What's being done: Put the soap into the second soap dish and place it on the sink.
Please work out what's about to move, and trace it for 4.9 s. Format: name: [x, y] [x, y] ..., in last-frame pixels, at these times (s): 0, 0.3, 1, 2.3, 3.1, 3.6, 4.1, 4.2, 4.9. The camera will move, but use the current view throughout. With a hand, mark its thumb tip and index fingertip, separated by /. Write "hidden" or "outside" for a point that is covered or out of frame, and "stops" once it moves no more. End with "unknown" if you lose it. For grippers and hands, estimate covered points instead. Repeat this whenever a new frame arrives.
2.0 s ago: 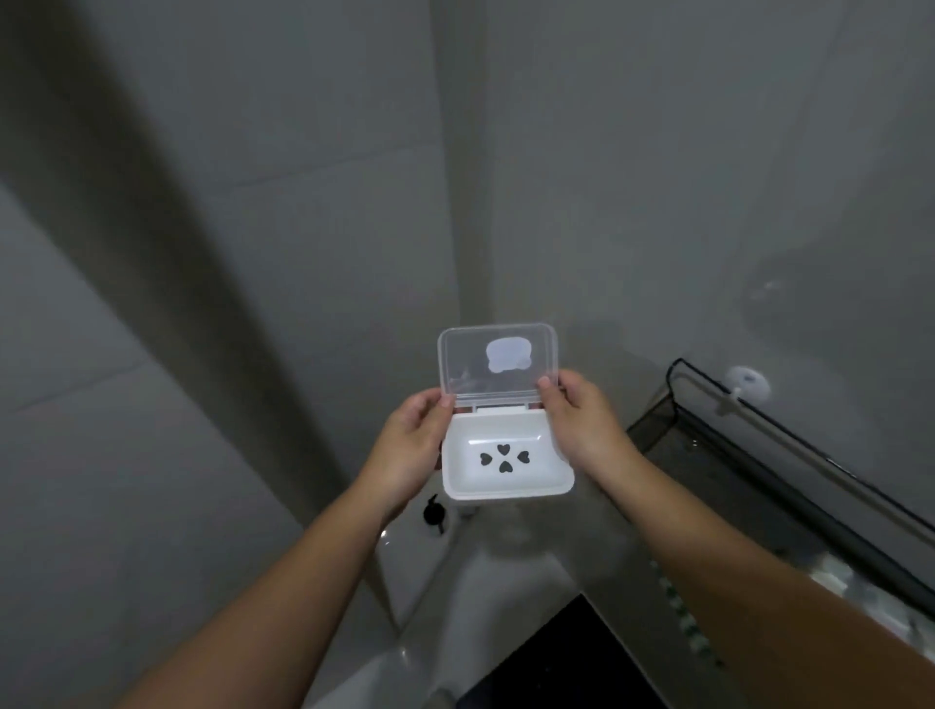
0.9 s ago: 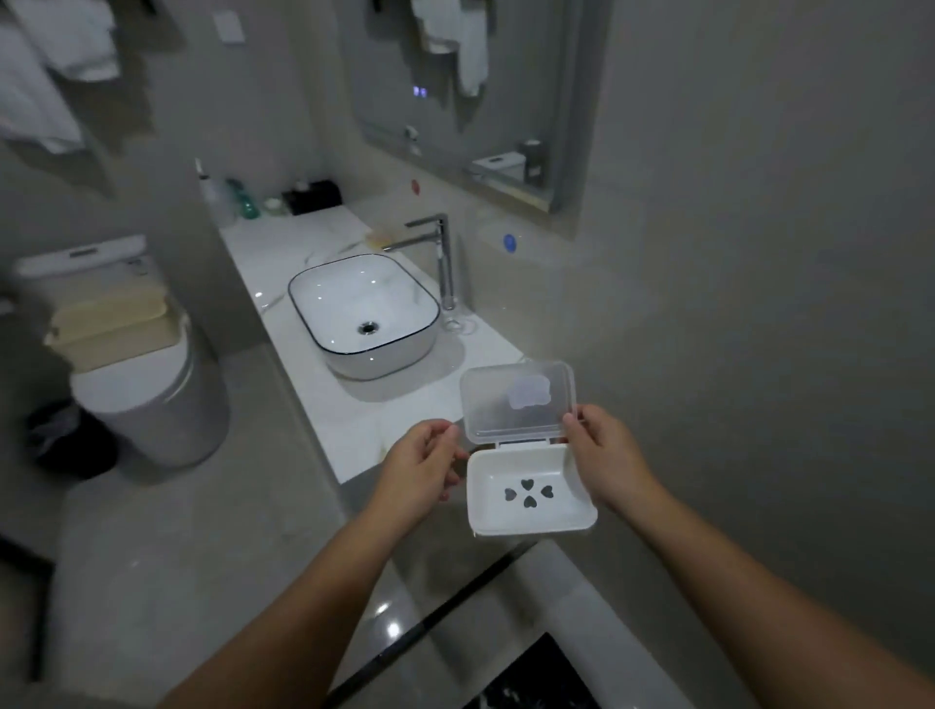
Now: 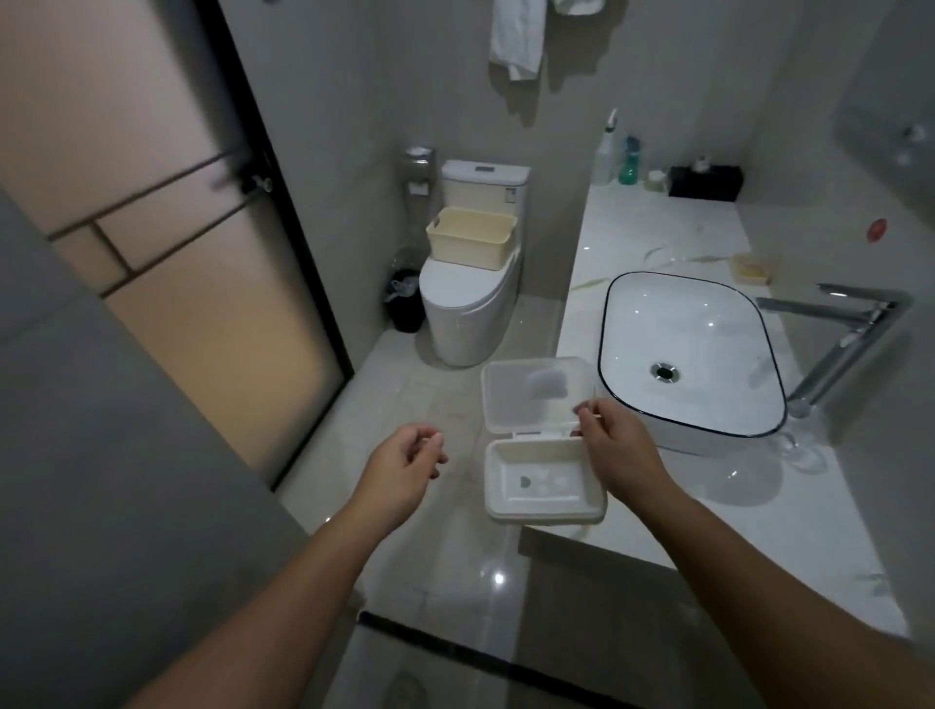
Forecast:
white soap dish with clear hinged lid: [542, 462] [471, 374] [431, 278] [429, 204] [449, 236] [447, 275] [450, 278] [450, 278] [445, 260]
left hand: [436, 436]/[441, 435] [391, 360]/[396, 362] [396, 264]/[400, 267] [414, 196]/[417, 201] [433, 229]/[434, 232] [433, 267]/[434, 269] [437, 270]/[437, 272] [437, 271]/[437, 273] [429, 238]/[429, 238]
right hand: [583, 408]/[570, 415] [508, 334]/[499, 344] [458, 256]/[452, 266] [448, 194]/[444, 199] [464, 229]/[462, 230] [461, 270]/[459, 272] [463, 271]/[463, 274] [463, 271]/[463, 274] [467, 230]/[467, 232]

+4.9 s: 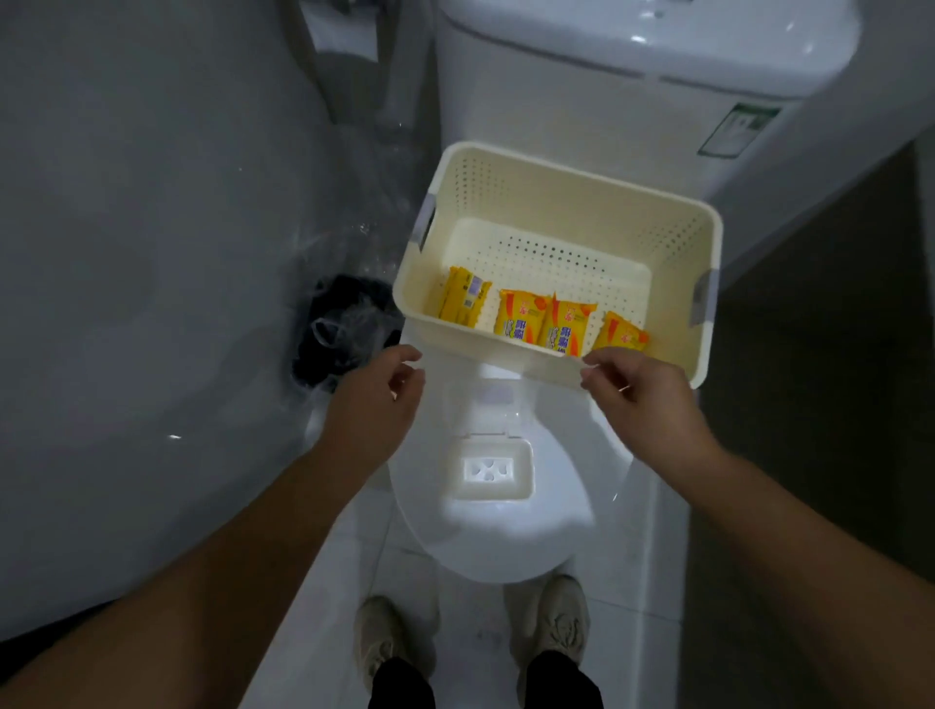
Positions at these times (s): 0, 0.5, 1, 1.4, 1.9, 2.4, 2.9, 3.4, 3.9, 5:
soap bar in yellow wrapper: [465, 297] [465, 297] [451, 311] [473, 270] [509, 254] [460, 327] [513, 450] [520, 488] [495, 481] [490, 471]
left hand: [419, 372]/[418, 353] [400, 291]/[401, 272] [393, 289]/[396, 275] [414, 283]/[414, 262] [492, 259]/[487, 230] [406, 297]/[421, 306] [492, 368]/[490, 408] [496, 484]/[501, 472] [466, 481]/[453, 463] [434, 408]/[435, 381]
right hand: [586, 369]/[580, 362] [503, 294]/[475, 271] [473, 308]/[436, 290] [485, 282]/[479, 269] [505, 255]/[475, 266] [495, 322]/[493, 307] [515, 448]/[513, 438] [543, 476]/[540, 461] [520, 473]/[517, 479] [538, 406]/[540, 376]

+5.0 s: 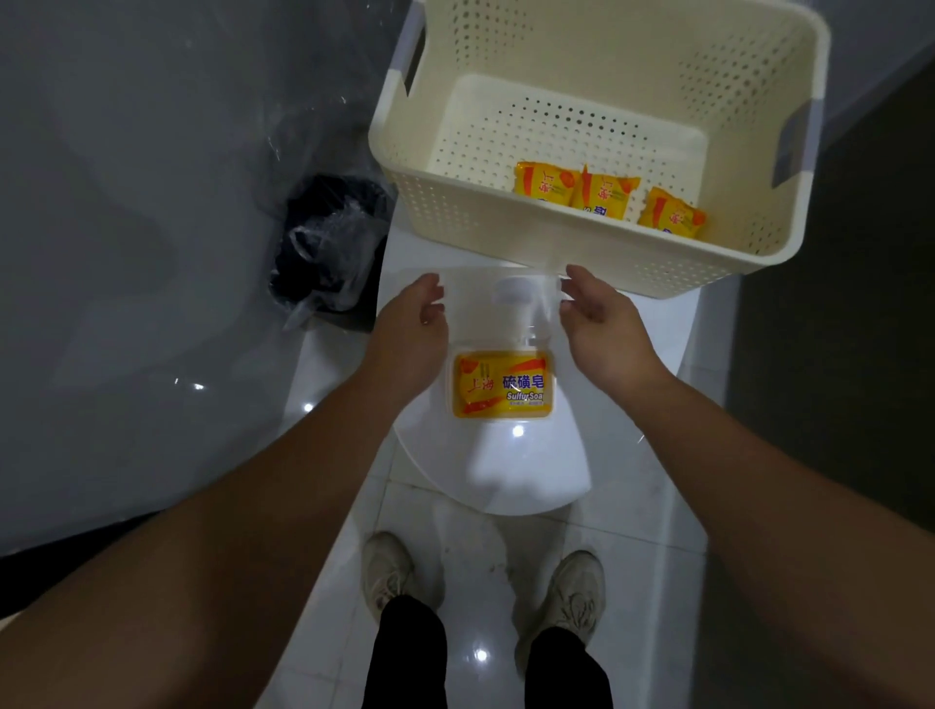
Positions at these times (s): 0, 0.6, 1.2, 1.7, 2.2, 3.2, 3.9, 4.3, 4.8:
soap bar in yellow wrapper: [503, 384] [503, 384] [503, 384] [501, 384] [513, 365] hidden hidden hidden hidden
left hand: [433, 309]/[433, 278] [456, 346]/[447, 323] [466, 411]/[451, 370] [461, 386]/[459, 397] [464, 366]/[452, 350] unknown
right hand: [565, 303]/[565, 269] [557, 355]/[556, 332] [542, 412]/[547, 377] [535, 390]/[535, 390] [549, 379]/[562, 371] unknown

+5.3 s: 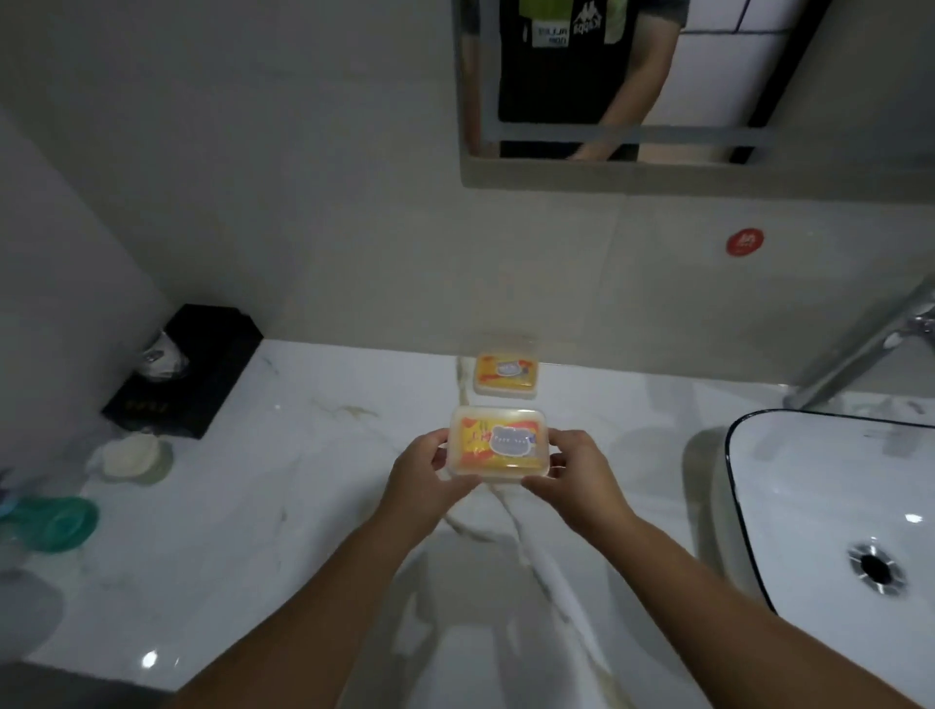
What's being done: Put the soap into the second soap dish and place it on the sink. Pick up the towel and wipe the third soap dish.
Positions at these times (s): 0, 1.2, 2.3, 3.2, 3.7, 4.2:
white soap dish with clear hinged lid: [498, 444] [497, 408] [518, 413] hidden hidden hidden
soap bar in yellow wrapper: [498, 443] [498, 409] hidden hidden hidden hidden
left hand: [482, 476]/[466, 439] [489, 416]/[480, 417] [532, 388]/[532, 377] outside outside outside
right hand: [523, 478]/[519, 453] [506, 431]/[516, 430] [620, 414]/[629, 402] outside unknown

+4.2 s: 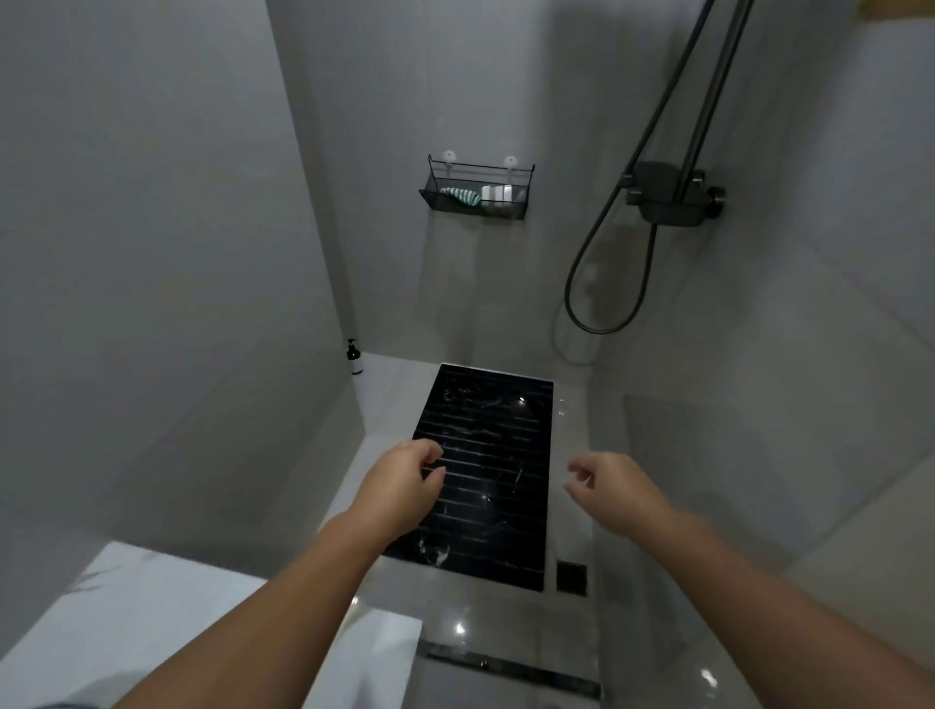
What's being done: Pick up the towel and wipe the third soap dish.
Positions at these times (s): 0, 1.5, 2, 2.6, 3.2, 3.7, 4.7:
green and white striped towel: [462, 196] [462, 196] [462, 196] [466, 192] [465, 170] [482, 160] [518, 170]
left hand: [443, 462]/[442, 445] [445, 226]/[445, 225] [449, 202]/[448, 202] [454, 195]/[455, 184] [465, 163]/[465, 164] [482, 151]/[481, 143] [492, 189]/[483, 187]
right hand: [566, 479]/[567, 464] [493, 229]/[495, 230] [493, 197]/[493, 196] [477, 187]/[478, 186] [462, 169]/[468, 164] [480, 164]/[480, 157] [517, 162]/[519, 158]

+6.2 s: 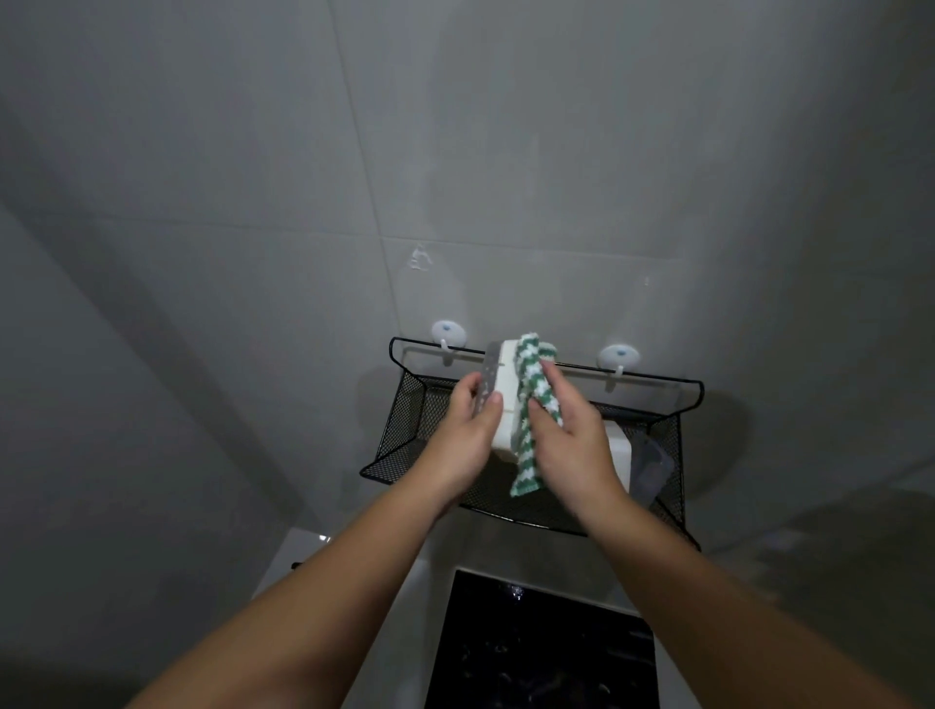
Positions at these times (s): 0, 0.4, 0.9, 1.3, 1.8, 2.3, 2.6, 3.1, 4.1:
green and white striped towel: [535, 409] [524, 434] [519, 451] [520, 428] [530, 416] [528, 434] [545, 422] [526, 430] [596, 378]
white soap dish with tinted clear lid: [503, 395] [496, 381] [507, 369] [508, 376] [498, 364] [502, 385] [509, 388] [510, 376] [491, 389]
left hand: [502, 395]/[498, 375] [490, 382]/[493, 354] [488, 371]/[491, 354] [489, 372]/[493, 361] [512, 386]/[493, 351] [505, 396]/[498, 364] [514, 400]/[504, 365] [514, 392]/[507, 355] [501, 429]/[475, 352]
right hand: [530, 401]/[533, 351] [519, 411]/[504, 386] [513, 440]/[494, 412] [535, 462]/[497, 431] [543, 465]/[492, 432] [531, 394]/[520, 364] [558, 397]/[542, 376] [523, 422]/[529, 380] [603, 359]/[597, 338]

